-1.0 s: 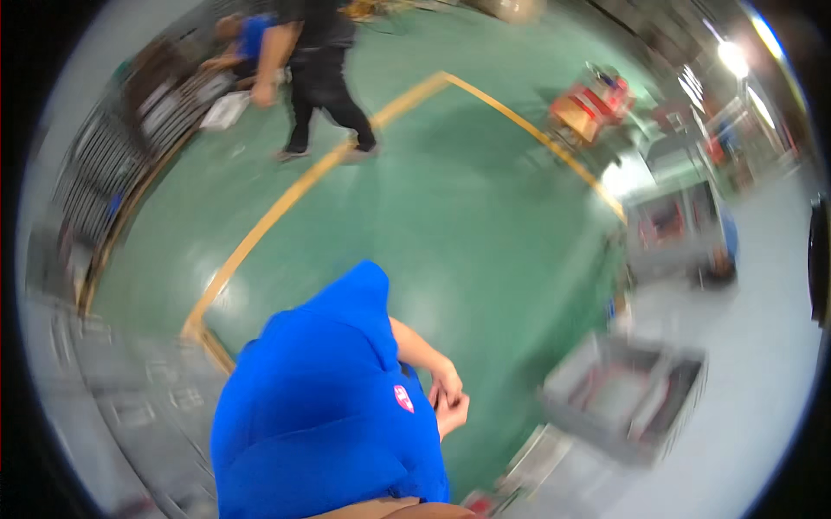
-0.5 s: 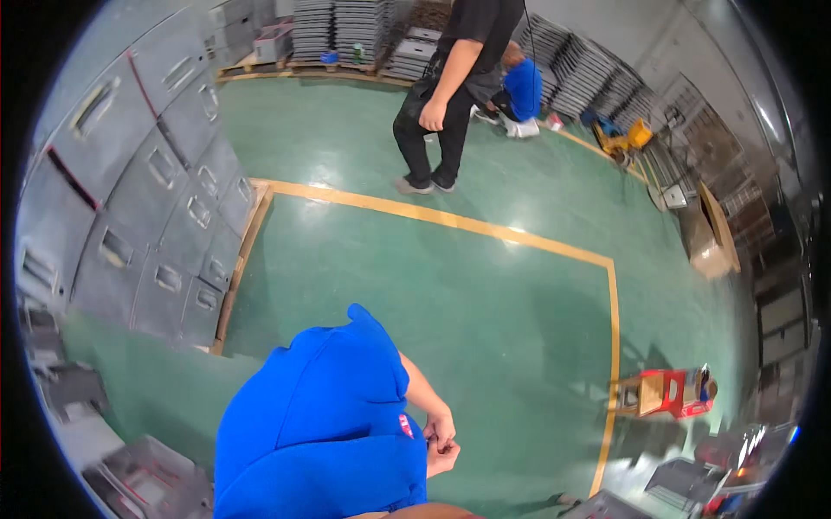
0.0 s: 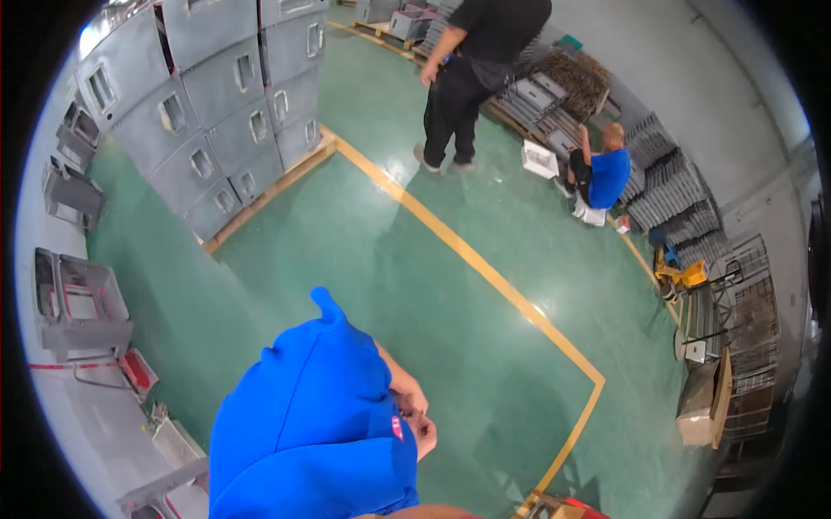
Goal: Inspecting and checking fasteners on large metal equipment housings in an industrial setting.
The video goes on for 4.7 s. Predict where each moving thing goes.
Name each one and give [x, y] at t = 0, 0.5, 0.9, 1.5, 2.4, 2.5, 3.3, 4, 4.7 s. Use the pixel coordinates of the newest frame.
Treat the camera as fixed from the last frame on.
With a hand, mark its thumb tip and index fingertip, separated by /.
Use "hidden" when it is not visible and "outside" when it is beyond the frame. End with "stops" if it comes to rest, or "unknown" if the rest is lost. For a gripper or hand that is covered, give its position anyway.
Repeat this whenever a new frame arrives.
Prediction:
left hand: [415, 440]/[413, 445] [486, 444]/[487, 449] [524, 444]/[524, 447] [608, 493]/[610, 496] [596, 451]/[592, 451] [596, 454]/[591, 453] [561, 446]/[559, 444] [559, 431]/[554, 432] [604, 365]/[598, 369]
right hand: [411, 420]/[419, 420] [466, 474]/[466, 473] [477, 509]/[474, 510] [598, 487]/[600, 479] outside outside [619, 470]/[616, 471] [618, 387]/[617, 389] [611, 321]/[609, 322]

